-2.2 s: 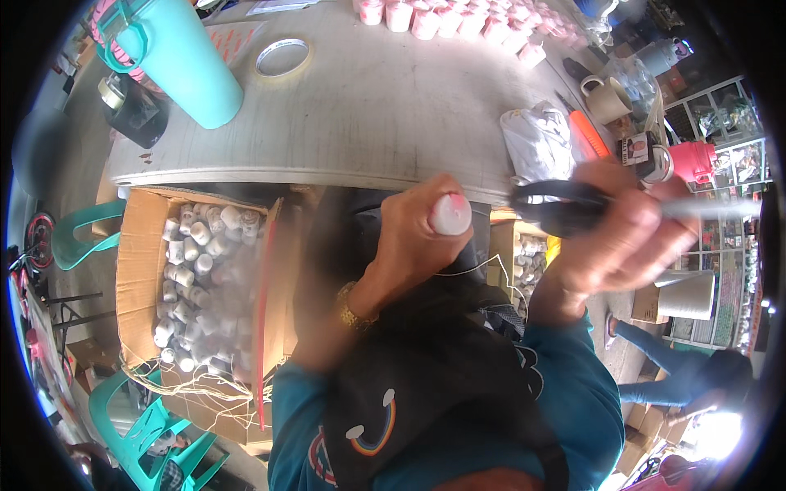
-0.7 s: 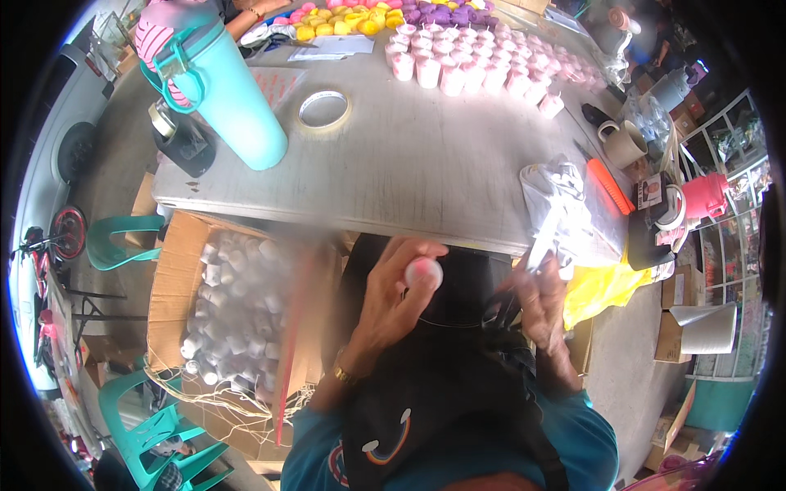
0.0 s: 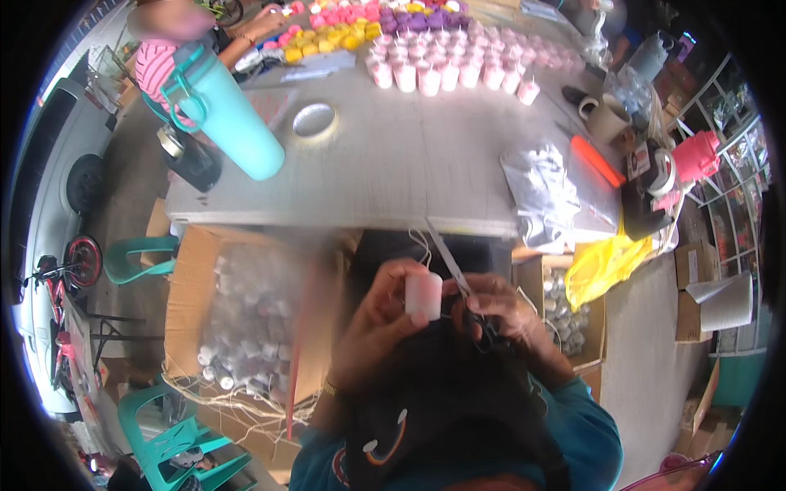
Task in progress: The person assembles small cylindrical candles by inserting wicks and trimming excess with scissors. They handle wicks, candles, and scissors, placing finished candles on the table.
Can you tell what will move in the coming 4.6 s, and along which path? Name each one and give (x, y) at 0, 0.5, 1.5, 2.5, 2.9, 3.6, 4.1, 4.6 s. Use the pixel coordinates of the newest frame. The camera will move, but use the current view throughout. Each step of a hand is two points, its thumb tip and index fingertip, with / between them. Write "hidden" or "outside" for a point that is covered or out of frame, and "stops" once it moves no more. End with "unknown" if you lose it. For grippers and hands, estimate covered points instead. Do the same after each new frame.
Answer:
black-handled scissors: (467, 292) (450, 344) (454, 284) (477, 217) (418, 152) (424, 156) stops
small pink and white candle: (422, 296) (376, 285) (378, 252) (362, 238) (385, 202) (463, 138) (481, 85) (481, 85)
long white wick string: (421, 243) (435, 303) (425, 263) (424, 250) (476, 243) (470, 243) (443, 277) (445, 274)
left hand: (426, 315)/(424, 273) (369, 266)/(409, 234) (369, 231)/(422, 201) (352, 225)/(371, 184) (399, 212)/(349, 157) (418, 200)/(399, 166) (418, 257)/(413, 241) (352, 291)/(345, 287)
right hand: (468, 303)/(436, 293) (505, 350)/(452, 336) (468, 318)/(447, 285) (495, 253)/(488, 207) (432, 190)/(423, 160) (464, 145)/(462, 134) (436, 223)/(420, 202) (446, 258)/(443, 258)

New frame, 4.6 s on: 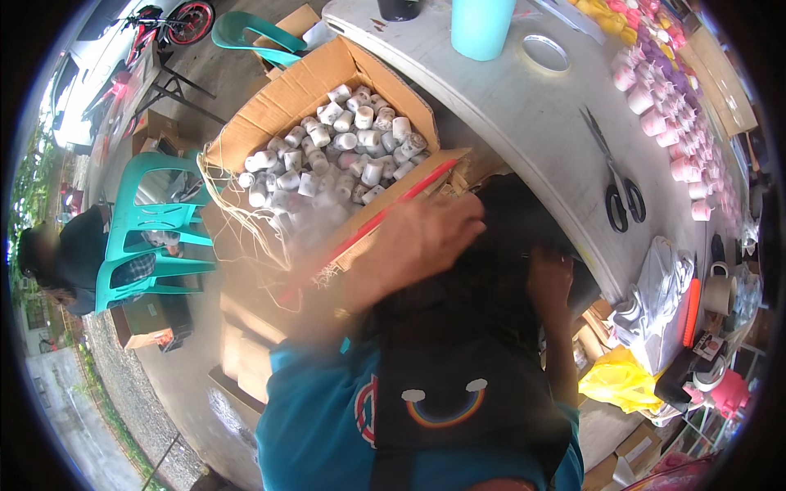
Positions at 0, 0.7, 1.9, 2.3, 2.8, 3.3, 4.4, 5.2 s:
small pink and white candle: hidden hidden (407, 117) (526, 179) (656, 290) (643, 287) hidden (606, 226)
white satin cloth: (651, 301) (651, 301) (658, 283) (682, 288) (673, 304) (664, 294) (611, 261) (674, 267)
long white wick string: (547, 281) (537, 274) (686, 292) hidden hidden hidden hidden hidden
left hand: (472, 223)/(469, 215) (346, 157)/(343, 153) (418, 139)/(421, 114) (689, 261)/(690, 284) (654, 301)/(664, 266) (646, 266)/(652, 248) (620, 197)/(622, 213) (614, 192)/(621, 211)
right hand: (539, 259)/(536, 255) (542, 276)/(542, 275) (655, 292)/(685, 281) (661, 289)/(707, 295) (672, 299)/(685, 292) (691, 292)/(685, 273) (600, 290)/(619, 275) (687, 256)/(721, 252)

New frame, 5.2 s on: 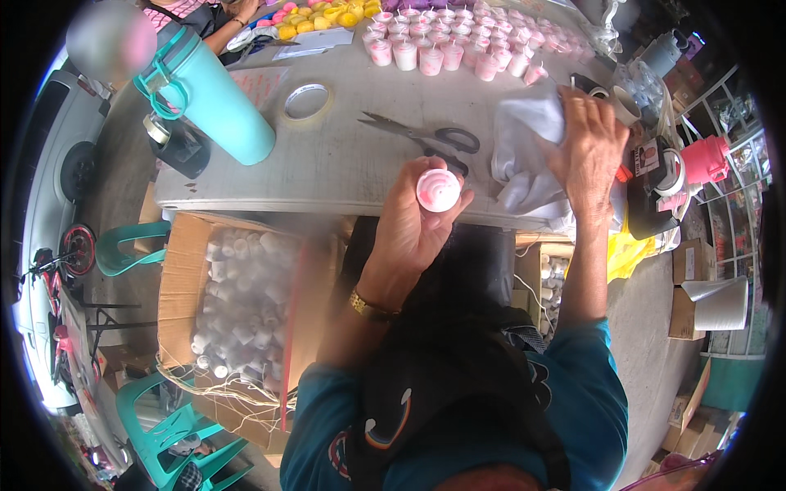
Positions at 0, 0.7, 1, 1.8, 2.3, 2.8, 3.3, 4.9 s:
small pink and white candle: (437, 190) hidden hidden (469, 173) (469, 169) (462, 168) (461, 163) (462, 190)
white satin cloth: (531, 153) (519, 142) stops
long white wick string: hidden (633, 111) (534, 256) (501, 200) (506, 199) (506, 196) (487, 188) (483, 268)
left hand: (420, 160)/(439, 167) (542, 191)/(551, 143) (522, 153)/(512, 135) (449, 126)/(469, 134) (461, 130)/(457, 127) (469, 141)/(456, 130) (470, 138)/(441, 114) (491, 189)/(460, 123)
right hand: (543, 127)/(568, 91) (631, 117)/(637, 103) (723, 200)/(730, 190) (493, 195)/(506, 192) (495, 191)/(504, 187) (487, 190)/(496, 188) (490, 194)/(493, 186) (497, 195)/(496, 180)

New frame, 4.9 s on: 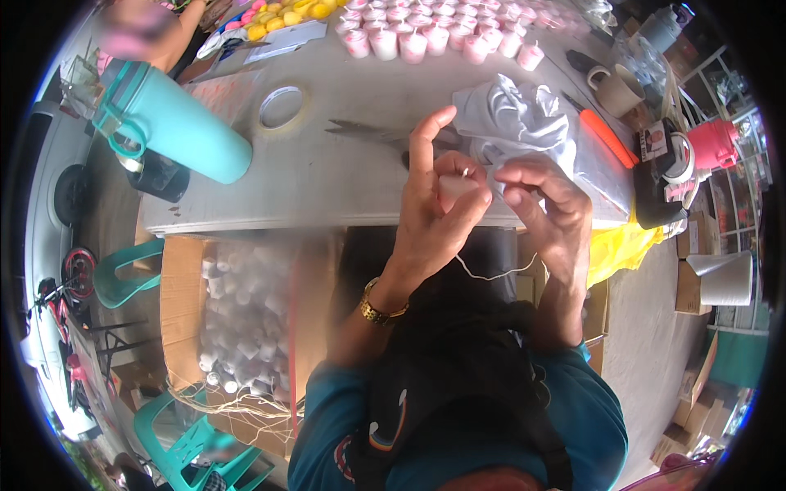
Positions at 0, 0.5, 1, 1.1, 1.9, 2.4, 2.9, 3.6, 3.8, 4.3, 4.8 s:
left hand: (490, 191)/(450, 114) (481, 203)/(482, 199) (469, 210)/(476, 201) (468, 208)/(472, 199) (459, 187)/(452, 188) (457, 188)/(462, 178) (447, 189)/(440, 176) (464, 201)/(465, 193) (466, 208)/(469, 202) (454, 203)/(455, 198) (445, 196)/(437, 181)
right hand: (497, 194)/(496, 178) (513, 161)/(519, 159) (483, 199)/(491, 199) (480, 203)/(490, 199) (470, 190)/(470, 176) (476, 181)/(479, 170) (472, 191)/(478, 184) (486, 184)/(490, 178) (494, 187)/(500, 182) (482, 206)/(484, 189) (469, 206)/(477, 161)

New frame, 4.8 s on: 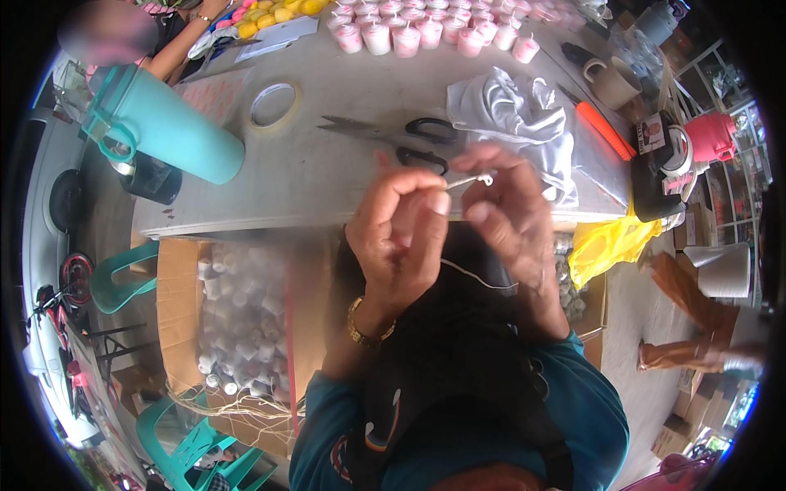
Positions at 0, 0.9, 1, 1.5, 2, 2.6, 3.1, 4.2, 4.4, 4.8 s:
small pink and white candle: hidden (451, 229) (453, 237) (449, 248) (451, 349) (446, 351) (443, 350) (422, 307) (421, 291) (420, 260)
long white wick string: (473, 276) (480, 286) (476, 297) (478, 300) (520, 319) (511, 323) (509, 322) (482, 263) (463, 261) (468, 266)
left hand: (441, 198)/(433, 183) (497, 253)/(472, 200) (502, 252)/(482, 215) (493, 262)/(483, 241) (473, 370)/(481, 348) (464, 375)/(475, 350) (463, 375)/(471, 351) (449, 312)/(428, 290) (442, 284)/(423, 256) (438, 268)/(439, 234)
right hand: (465, 207)/(473, 161) (565, 196)/(548, 180) (555, 190)/(540, 186) (538, 214)/(502, 213) (544, 326)/(509, 347) (523, 329)/(500, 348) (528, 333)/(498, 349) (502, 259)/(485, 253) (527, 209)/(510, 195) (412, 137)/(405, 112)

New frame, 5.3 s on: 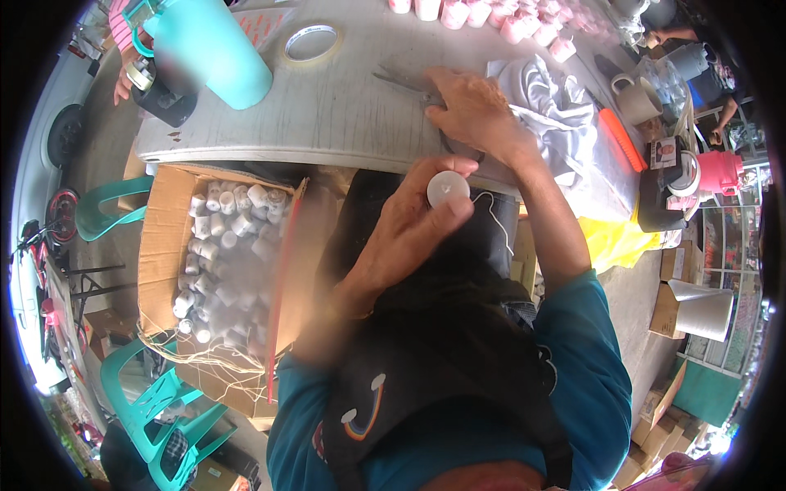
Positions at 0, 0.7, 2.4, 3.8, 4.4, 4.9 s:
black-handled scissors: (427, 91) (602, 147) (576, 173) (494, 278) (491, 239) (492, 224)
small pink and white candle: (448, 190) (466, 184) (470, 182) (424, 207) (440, 210) (429, 205)
long white wick string: (494, 214) (499, 234) (498, 225) (530, 204) (520, 174) (513, 166)
left hand: (467, 197)/(469, 180) (477, 179)/(461, 172) (483, 174)/(467, 168) (418, 176)/(453, 161) (444, 183)/(481, 159) (429, 181)/(464, 149)
right hand: (432, 109)/(435, 88) (608, 129)/(597, 107) (603, 172)/(583, 170) (501, 309)/(473, 265) (495, 278)/(482, 232) (490, 258)/(485, 216)

